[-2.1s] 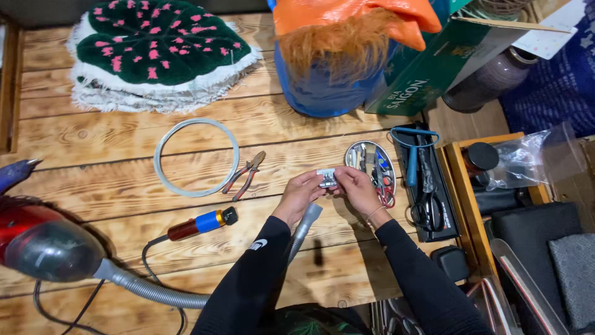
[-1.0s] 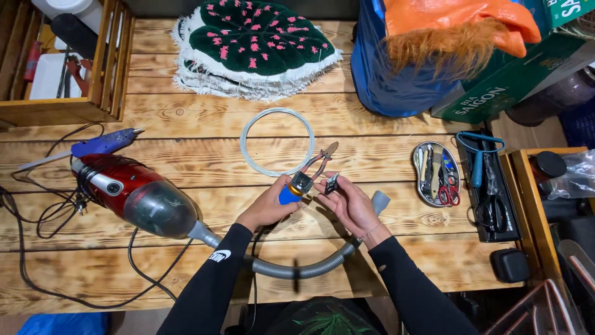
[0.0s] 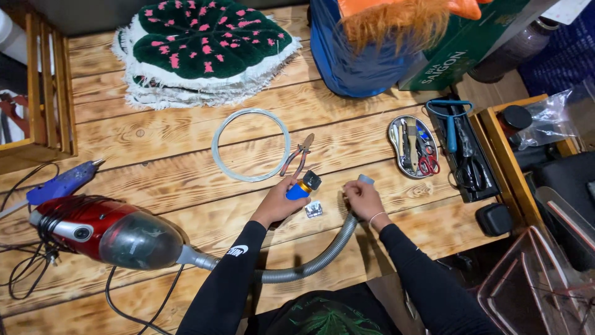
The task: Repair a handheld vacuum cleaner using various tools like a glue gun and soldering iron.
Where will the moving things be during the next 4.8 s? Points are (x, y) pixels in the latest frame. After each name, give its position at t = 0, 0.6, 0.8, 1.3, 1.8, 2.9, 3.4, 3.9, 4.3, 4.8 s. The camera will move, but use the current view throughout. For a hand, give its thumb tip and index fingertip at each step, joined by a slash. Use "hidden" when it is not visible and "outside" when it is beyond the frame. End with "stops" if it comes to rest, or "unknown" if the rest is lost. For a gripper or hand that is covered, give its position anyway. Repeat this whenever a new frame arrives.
red and blue electric clipper: (297, 192) (334, 179) (338, 177) (348, 179) stops
small black cleaning brush: hidden (404, 149) (410, 145) (379, 176) (377, 172) (375, 170) (375, 168) (374, 166) stops
left hand: (309, 201)/(300, 187) (344, 191)/(335, 179) (345, 189)/(335, 171) (352, 189)/(348, 171) stops
right hand: (347, 188)/(345, 188) (398, 158)/(409, 157) (400, 155)/(412, 155) (376, 178)/(370, 176) (375, 175)/(371, 173) (375, 167)/(374, 167) (376, 167)/(376, 167) (376, 164)/(375, 165) (376, 162)/(374, 162) (375, 163)/(379, 170)

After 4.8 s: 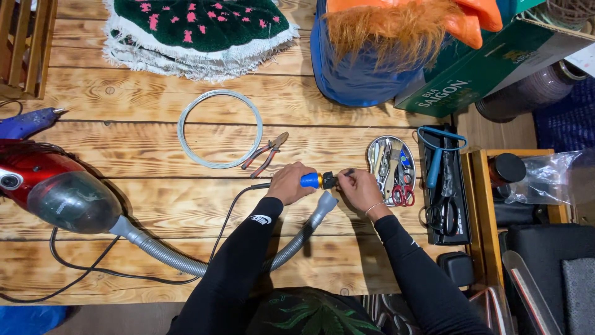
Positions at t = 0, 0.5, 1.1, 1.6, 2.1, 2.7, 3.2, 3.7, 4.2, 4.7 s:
red and blue electric clipper: (309, 181) (308, 183) (264, 167) (222, 179) (211, 181) (213, 176) stops
clipper blade head: hidden hidden (264, 209) (261, 203) (255, 166) (236, 159) (235, 163) (241, 163) stops
small black cleaning brush: (343, 175) (356, 174) hidden hidden hidden hidden hidden hidden hidden hidden
left hand: (313, 191)/(313, 174) (310, 192)/(308, 174) (276, 172)/(273, 159) (224, 179)/(230, 174) (220, 195)/(219, 172) (224, 190)/(225, 158) stops
right hand: (340, 173)/(343, 181) (356, 176)/(357, 171) (300, 207)/(303, 201) (258, 208)/(265, 201) (252, 174)/(254, 154) (235, 173)/(244, 148) (236, 177)/(244, 152) (242, 179)/(248, 154) stops

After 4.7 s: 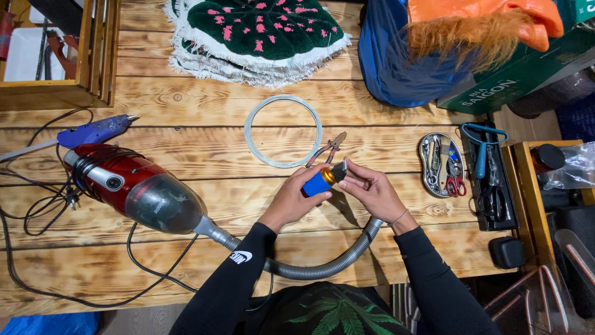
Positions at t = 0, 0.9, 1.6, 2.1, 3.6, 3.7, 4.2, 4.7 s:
red and blue electric clipper: (317, 183) (318, 188) (320, 191) (323, 175) (328, 180) (328, 180) (314, 180) (250, 202)
clipper blade head: (342, 169) (334, 164) (335, 169) (337, 148) (344, 157) (343, 157) (325, 157) (252, 176)
left hand: (330, 197)/(327, 166) (318, 173)/(326, 187) (318, 173)/(326, 195) (330, 190)/(321, 162) (329, 203)/(325, 167) (328, 203)/(324, 167) (316, 207)/(307, 166) (258, 228)/(240, 190)
right hand: (345, 185)/(343, 159) (347, 171)/(339, 168) (345, 171)/(341, 174) (335, 177)/(322, 171) (336, 185)/(324, 179) (335, 185)/(324, 180) (319, 186)/(310, 184) (258, 207)/(248, 205)

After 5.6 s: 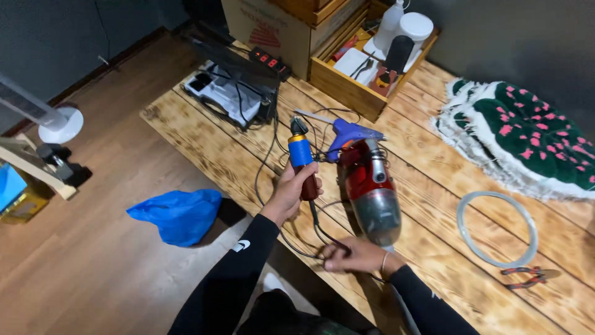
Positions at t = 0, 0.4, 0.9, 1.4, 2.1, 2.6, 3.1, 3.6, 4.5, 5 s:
red and blue electric clipper: (301, 158) (288, 145) (304, 152) (304, 156) (355, 166) (401, 201) (399, 197) (382, 197) stops
clipper blade head: (297, 124) (283, 121) (302, 132) (301, 136) (356, 144) (388, 187) (384, 186) (375, 188) stops
red handheld vacuum cleaner with hose: (370, 191) (370, 191) (324, 156) (325, 158) (326, 159) (336, 163) (334, 166) (331, 170) (301, 135) (301, 135)
left hand: (315, 165)/(312, 164) (297, 153)/(299, 148) (311, 165)/(315, 153) (311, 167)/(311, 155) (352, 179)/(357, 161) (354, 164)/(361, 153) (323, 148)/(344, 138) (314, 147)/(341, 136) (231, 100)/(236, 96) (191, 93)/(195, 92)
right hand: (329, 266)/(326, 260) (366, 239)/(369, 243) (318, 155)/(341, 153) (333, 155)/(341, 148) (358, 176)/(357, 166) (394, 209)/(406, 200) (391, 205)/(405, 189) (313, 244)/(317, 236) (254, 95)/(257, 98) (241, 63)/(244, 55)

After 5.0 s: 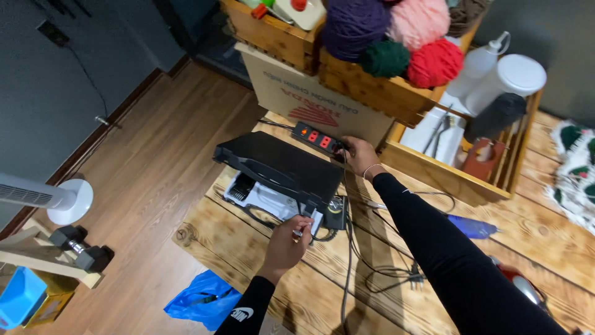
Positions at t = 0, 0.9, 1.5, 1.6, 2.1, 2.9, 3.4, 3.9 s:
red handheld vacuum cleaner with hose: (516, 287) (516, 287) (516, 287) (516, 287) outside outside outside outside
left hand: (310, 226)/(311, 221) (325, 237)/(324, 230) (456, 316)/(454, 309) (470, 326)/(472, 319) (501, 314)/(536, 310) (506, 330)/(501, 310) outside outside
right hand: (342, 151)/(342, 139) (346, 147)/(348, 141) outside outside outside outside outside outside

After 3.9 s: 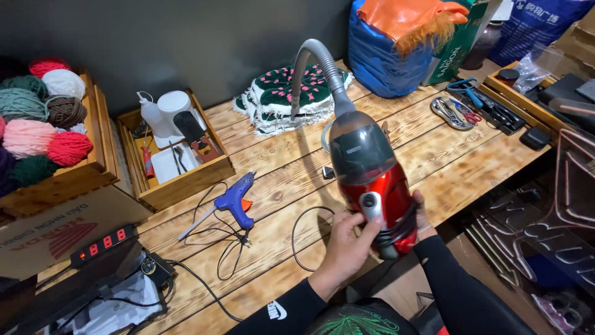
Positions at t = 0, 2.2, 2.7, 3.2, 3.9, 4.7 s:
red handheld vacuum cleaner with hose: (372, 184) (353, 179) (340, 174) (348, 171) (342, 179) (324, 162)
left hand: (380, 224)/(375, 226) (352, 160)/(349, 158) (335, 151)/(337, 149) (345, 154)/(346, 151) (344, 162)/(340, 161) (316, 140)/(315, 141)

